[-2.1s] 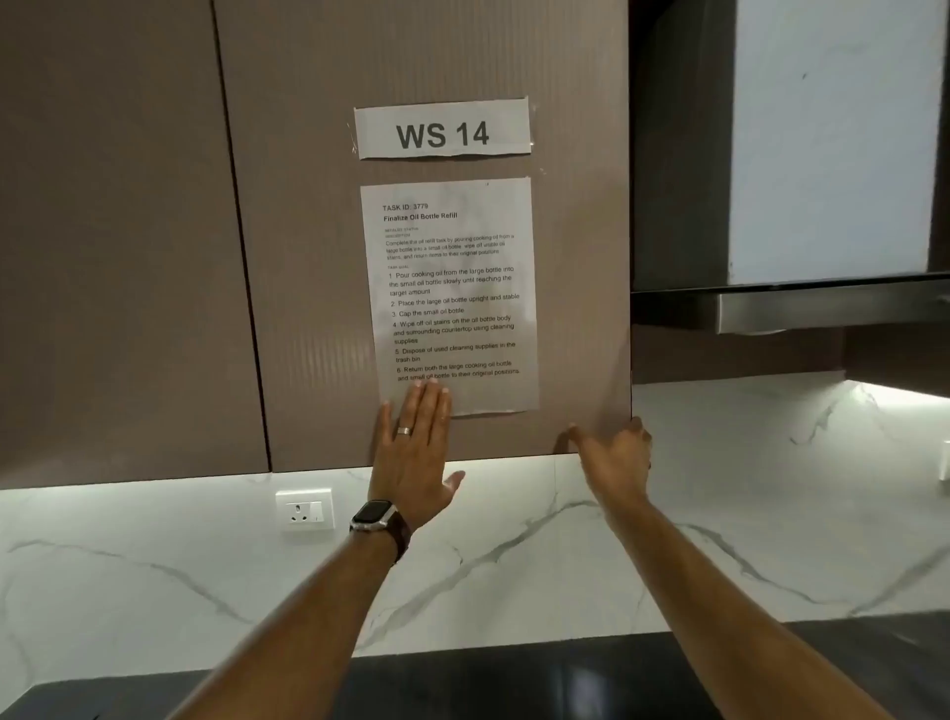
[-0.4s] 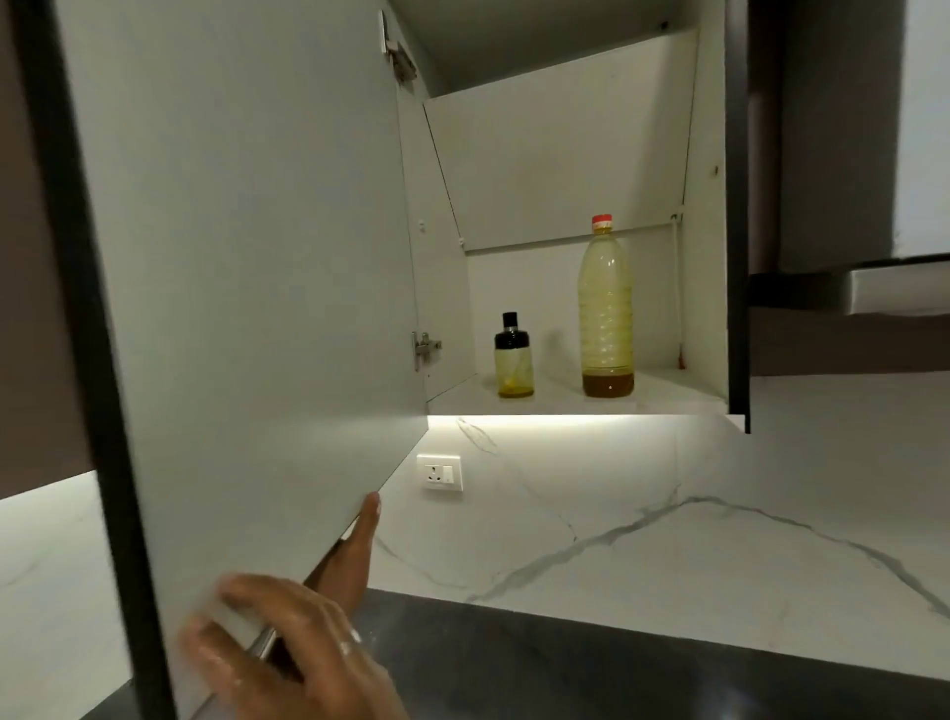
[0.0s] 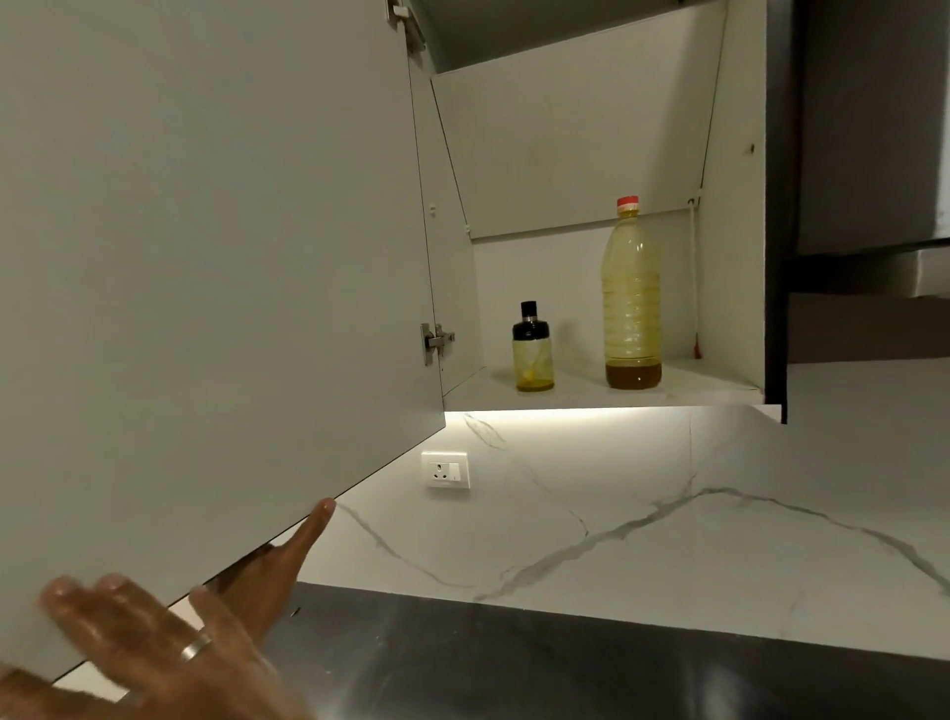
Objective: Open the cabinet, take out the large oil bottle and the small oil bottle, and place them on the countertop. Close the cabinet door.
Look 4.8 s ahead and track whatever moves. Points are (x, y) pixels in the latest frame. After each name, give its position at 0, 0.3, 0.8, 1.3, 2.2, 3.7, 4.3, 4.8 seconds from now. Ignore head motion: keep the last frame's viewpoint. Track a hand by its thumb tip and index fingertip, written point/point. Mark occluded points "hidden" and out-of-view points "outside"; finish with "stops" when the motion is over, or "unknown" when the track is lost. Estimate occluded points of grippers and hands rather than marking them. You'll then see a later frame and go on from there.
brown cabinet door with paper signs: hidden hidden (313, 292) (313, 292) (313, 292) (313, 292) (313, 292) (355, 270)
large clear plastic oil bottle: (631, 301) (631, 301) (631, 301) (631, 301) (691, 410) outside outside outside
small oil dispenser bottle: (533, 359) (533, 359) (533, 359) (533, 356) (558, 454) outside outside outside
red bottle cap: (628, 200) (628, 200) (628, 200) (628, 200) (689, 281) outside hidden hidden
black dispenser cap: (530, 321) (530, 321) (530, 321) (529, 321) (549, 407) outside stops

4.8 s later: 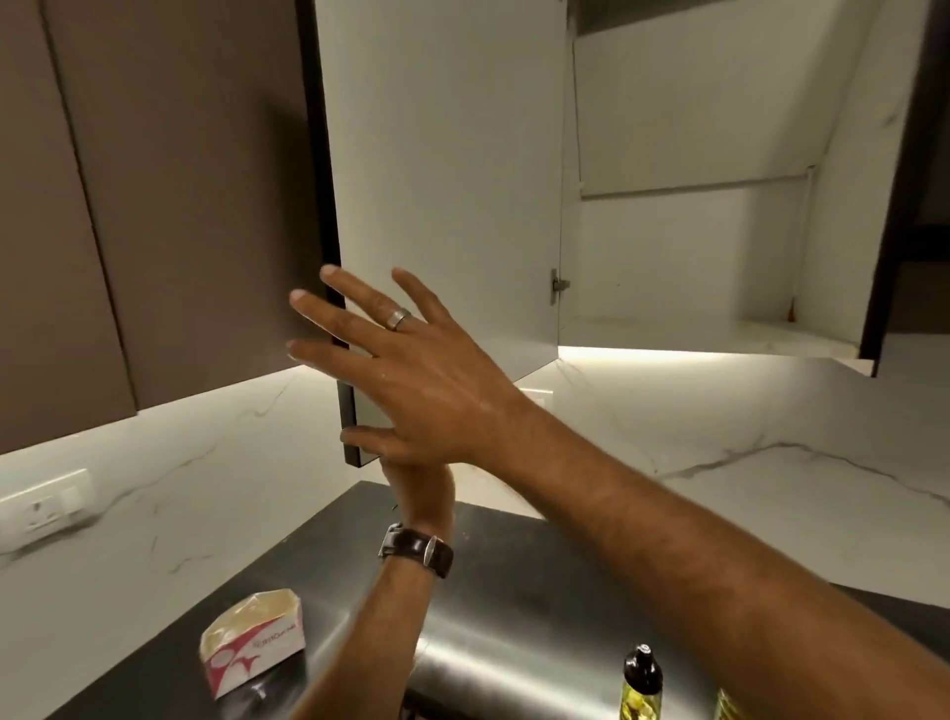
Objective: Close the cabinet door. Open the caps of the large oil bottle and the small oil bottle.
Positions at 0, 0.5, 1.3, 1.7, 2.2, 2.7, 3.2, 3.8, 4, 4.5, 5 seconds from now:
brown cabinet door with paper signs: (523, 218) (623, 187) (726, 188) (702, 207) (711, 362) stops
large clear plastic oil bottle: (727, 707) (727, 707) (727, 707) (727, 707) (727, 707) (763, 659) (767, 678) stops
red bottle cap: hidden (767, 612) (767, 612) (767, 612) (767, 612) (762, 615) (764, 614) (768, 618) (768, 612) (770, 607) (794, 600)
right hand: (346, 436)/(312, 328) (641, 432)/(682, 311) (804, 418)/(867, 350) (787, 416)/(842, 354) (796, 432)/(846, 373) (750, 572)/(807, 624) (736, 589)/(794, 629) (754, 615)/(763, 583) (747, 605)/(765, 600) (736, 596)/(777, 600) (799, 621)/(787, 597)

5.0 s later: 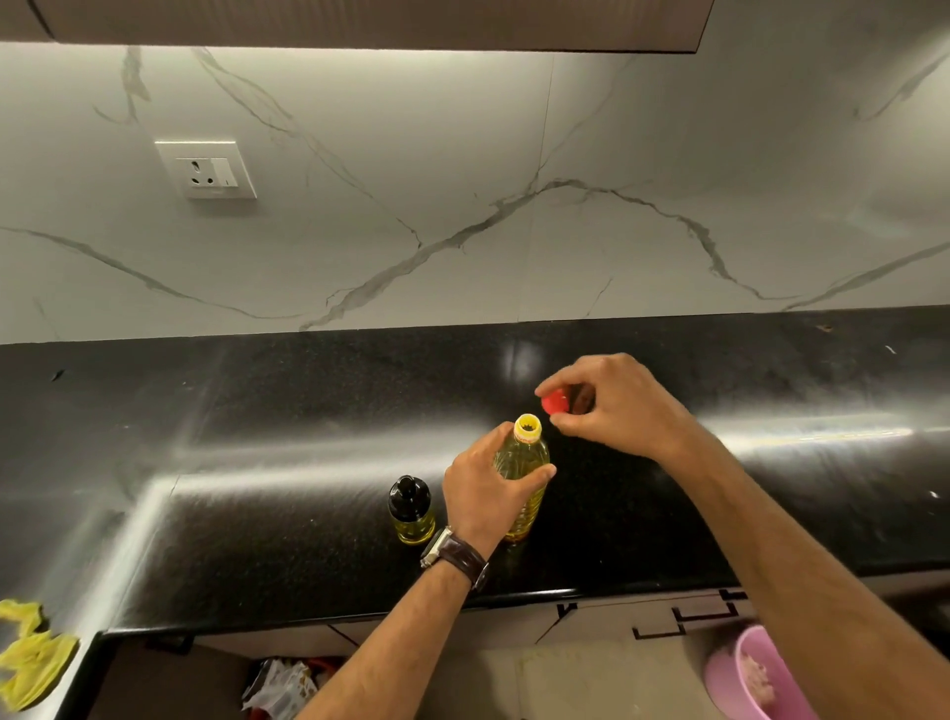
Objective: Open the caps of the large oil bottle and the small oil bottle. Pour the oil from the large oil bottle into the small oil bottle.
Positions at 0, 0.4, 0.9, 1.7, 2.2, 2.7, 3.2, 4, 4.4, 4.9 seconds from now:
large clear plastic oil bottle: (521, 482) (524, 480) (523, 479) (516, 479) (516, 479) (516, 479) (516, 479) (516, 481) (516, 478) (528, 459)
small oil dispenser bottle: (413, 520) (413, 520) (413, 520) (400, 524) (395, 511) (407, 509) stops
red bottle cap: (555, 402) (644, 507) (645, 522) stops
black dispenser cap: (408, 494) (408, 494) (408, 494) (402, 496) (402, 491) (539, 574) (602, 534) (611, 539) stops
left hand: (557, 461)/(517, 424) (556, 462)/(517, 424) (563, 465)/(510, 416) (420, 524)/(379, 500) (414, 508)/(413, 492) (437, 515)/(405, 487) (436, 516)/(398, 483) (436, 521)/(402, 486) stops
right hand: (559, 425)/(548, 397) (640, 513)/(650, 511) (636, 529)/(653, 506) (392, 518)/(403, 479) (396, 479)/(405, 476) (528, 567)/(533, 541) (603, 538)/(608, 514) (499, 521)/(546, 458) (487, 512)/(515, 465) (504, 498)/(531, 443)

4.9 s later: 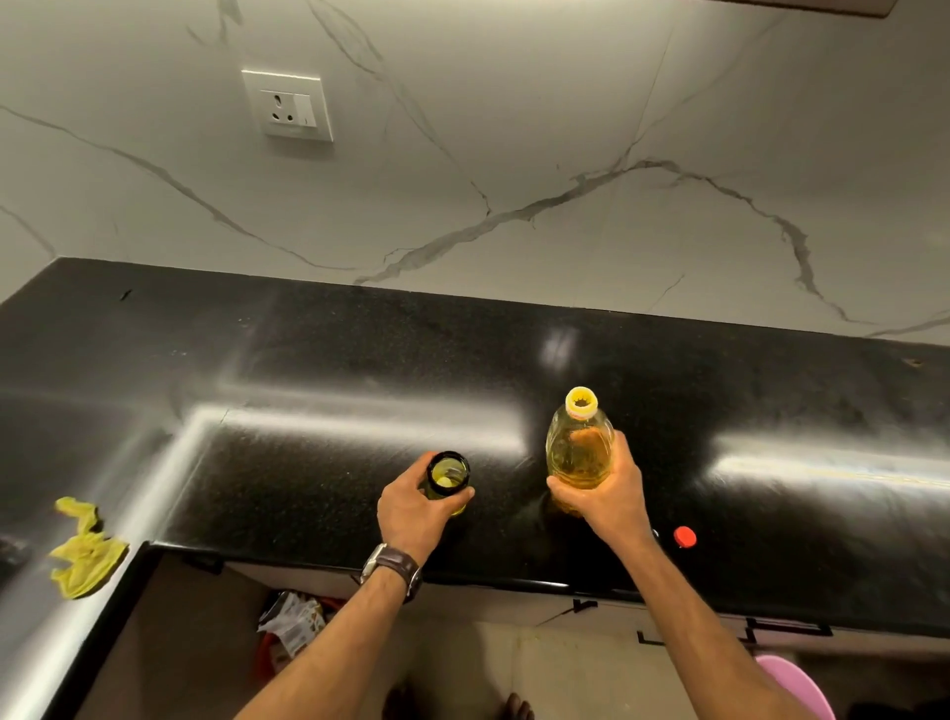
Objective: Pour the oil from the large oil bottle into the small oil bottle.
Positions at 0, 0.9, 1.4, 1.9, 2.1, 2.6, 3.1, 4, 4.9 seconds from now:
large clear plastic oil bottle: (579, 451) (568, 469) (557, 464) (561, 456) (562, 454) (564, 450) stops
right hand: (547, 486)/(583, 435) (565, 510)/(560, 437) (562, 502)/(548, 431) (566, 489)/(550, 425) (569, 486)/(550, 422) (570, 480)/(550, 418) (573, 477)/(550, 417) (576, 471)/(553, 414) (576, 467)/(551, 412)

